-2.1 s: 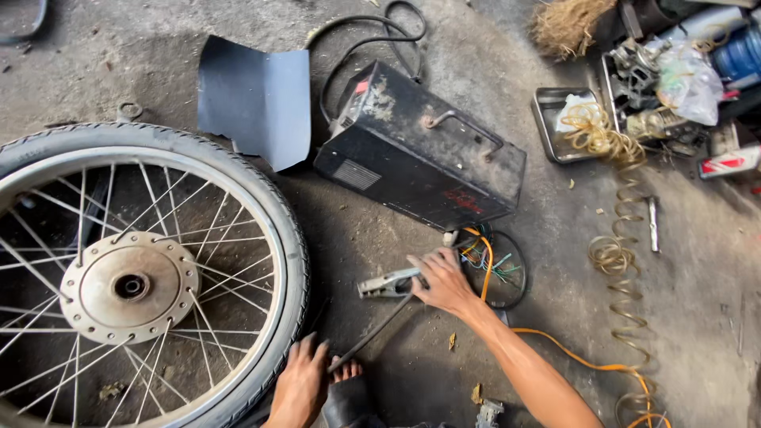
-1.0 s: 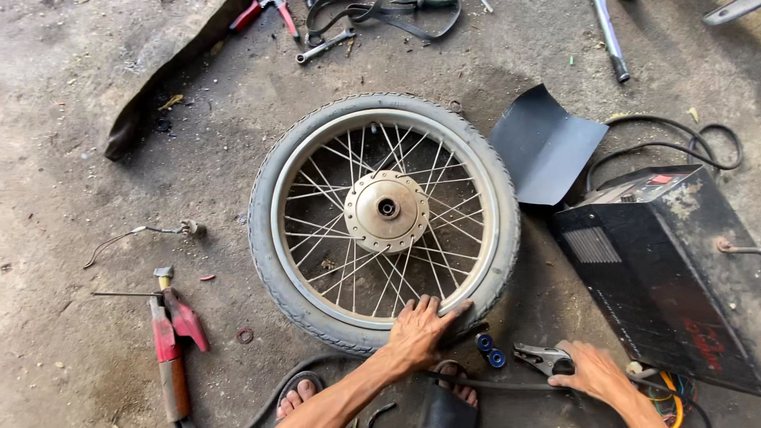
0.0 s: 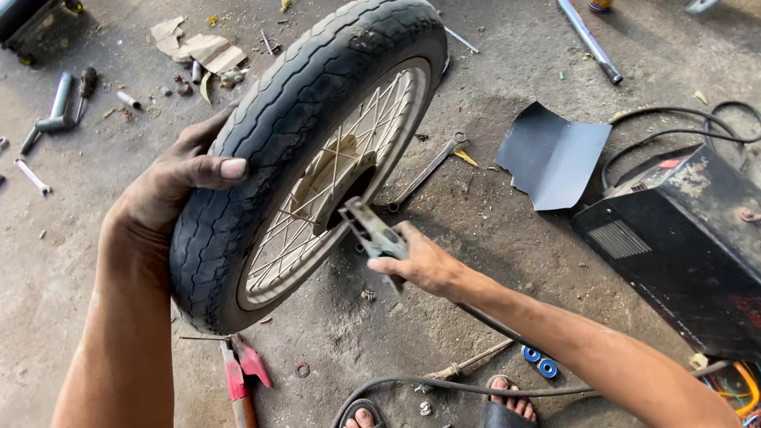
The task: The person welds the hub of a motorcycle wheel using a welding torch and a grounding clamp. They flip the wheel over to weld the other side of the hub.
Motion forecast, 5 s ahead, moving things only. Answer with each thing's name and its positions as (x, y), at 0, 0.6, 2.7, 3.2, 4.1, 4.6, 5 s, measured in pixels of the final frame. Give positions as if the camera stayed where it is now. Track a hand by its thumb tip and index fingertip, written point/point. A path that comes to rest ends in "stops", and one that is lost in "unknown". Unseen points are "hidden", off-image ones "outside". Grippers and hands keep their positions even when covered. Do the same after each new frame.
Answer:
spoked motorcycle wheel: (315, 164) (315, 166) (435, 261) (454, 257) stops
red welding electrode holder: (241, 380) (241, 380) (241, 380) (241, 380) (292, 313) (372, 345) (376, 339)
left hand: (237, 173)/(272, 109) (243, 158)/(264, 92) (563, 404)/(560, 304) (323, 351)/(306, 339) (312, 363)/(293, 329) (384, 394)/(350, 353) (386, 390)/(355, 349)
right hand: (372, 266)/(391, 251) (375, 253)/(388, 257) (654, 330)/(618, 305) (580, 305)/(586, 277) (575, 295)/(600, 275) stops

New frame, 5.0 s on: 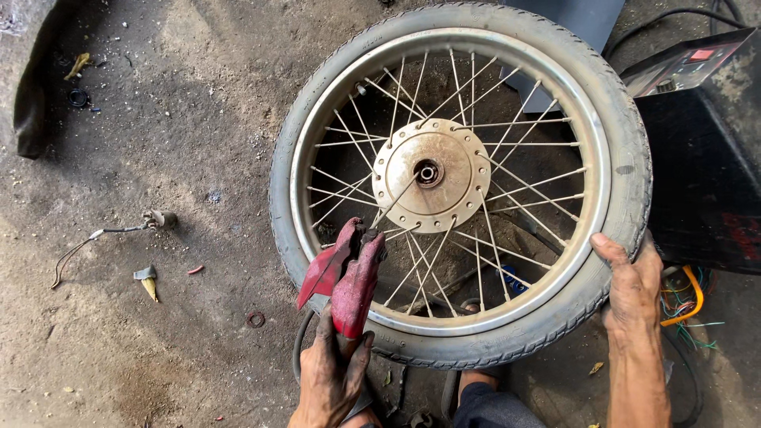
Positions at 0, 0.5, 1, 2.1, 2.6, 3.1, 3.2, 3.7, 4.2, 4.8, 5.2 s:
right hand: (597, 240)/(621, 210) (595, 241)/(619, 213) (595, 243)/(616, 215) (593, 242)/(613, 214) (591, 243)/(612, 216) (592, 243)/(613, 217) (592, 243)/(614, 215) (592, 244)/(611, 220) (591, 243)/(611, 219) (591, 243)/(612, 221) (592, 245)/(615, 229)

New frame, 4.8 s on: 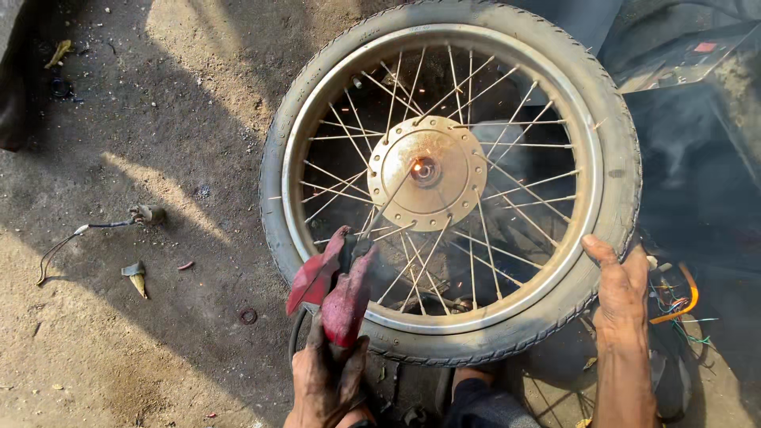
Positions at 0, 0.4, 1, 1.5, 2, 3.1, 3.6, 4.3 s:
red welding electrode holder: (340, 298) (346, 292) (349, 287) (350, 287) (342, 298) (347, 292) (340, 303) (345, 298)
left hand: (364, 348)/(315, 311) (366, 343)/(326, 302) (367, 339)/(327, 300) (366, 340)/(325, 300) (363, 345)/(320, 305) (363, 343)/(327, 298) (361, 397)/(334, 351) (362, 345)/(322, 307)

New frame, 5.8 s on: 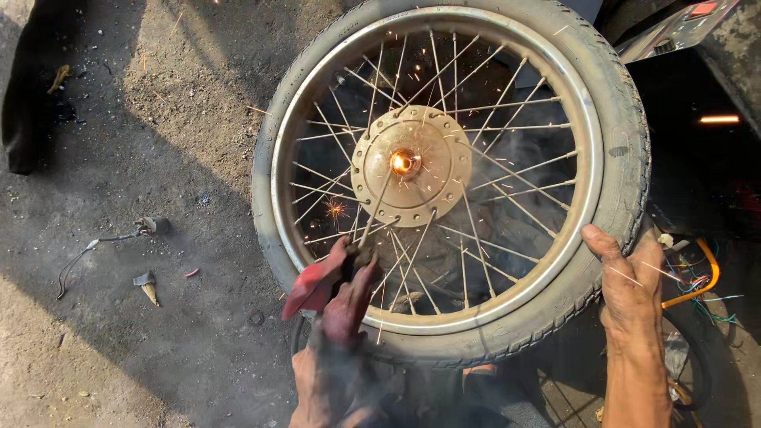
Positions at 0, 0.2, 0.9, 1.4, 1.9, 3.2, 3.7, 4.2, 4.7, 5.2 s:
red welding electrode holder: (338, 304) (334, 306) (337, 280) (341, 276) (345, 271) (341, 271) (343, 268) (346, 264) (346, 262) (331, 280)
left hand: (326, 281)/(341, 268) (299, 363)/(282, 345) (363, 330)/(320, 294) (365, 327)/(324, 288) (368, 323)/(327, 287) (364, 322)/(324, 284) (366, 319)/(327, 281) (367, 318)/(327, 278) (368, 315)/(330, 275) (358, 329)/(318, 299)

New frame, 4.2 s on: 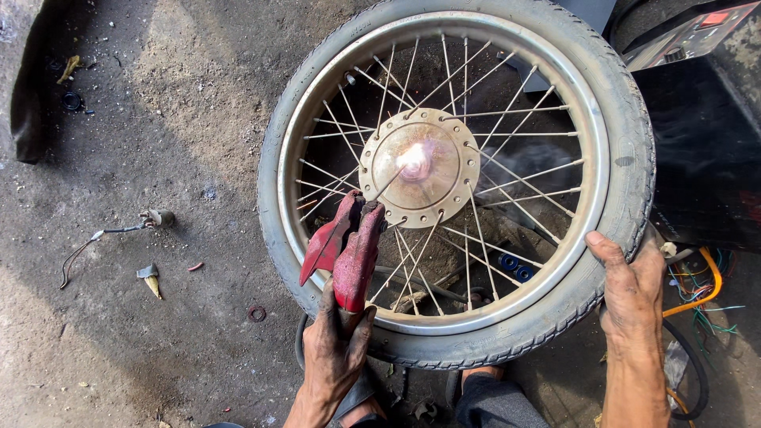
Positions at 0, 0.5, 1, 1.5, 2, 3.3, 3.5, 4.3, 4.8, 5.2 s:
red welding electrode holder: (351, 263) (351, 261) (335, 278) (345, 266) (350, 263) (355, 258) (342, 269) (357, 256) (359, 254) (360, 251)
left hand: (370, 317)/(332, 276) (371, 314)/(335, 273) (361, 328)/(322, 296) (366, 320)/(327, 280) (369, 317)/(330, 276) (371, 315)/(333, 276) (366, 323)/(325, 282) (376, 315)/(337, 276) (377, 312)/(339, 272) (378, 310)/(343, 270)

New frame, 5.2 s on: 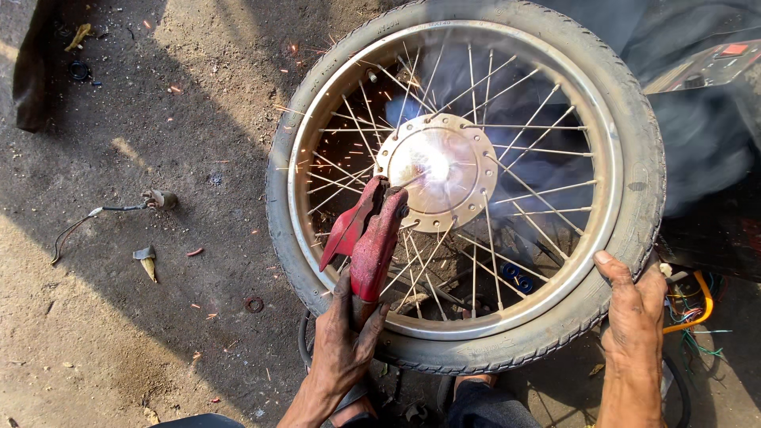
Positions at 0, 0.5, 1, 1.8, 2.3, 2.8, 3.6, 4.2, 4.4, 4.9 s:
red welding electrode holder: (370, 250) (368, 251) (365, 252) (373, 248) (373, 248) (363, 254) (371, 250) (374, 246) (374, 245) (344, 256)
left hand: (383, 310)/(351, 268) (382, 312)/(346, 268) (380, 315)/(343, 270) (384, 311)/(348, 266) (386, 310)/(350, 266) (380, 313)/(344, 271) (382, 311)/(346, 268) (384, 309)/(348, 265) (385, 308)/(349, 264) (366, 319)/(330, 276)

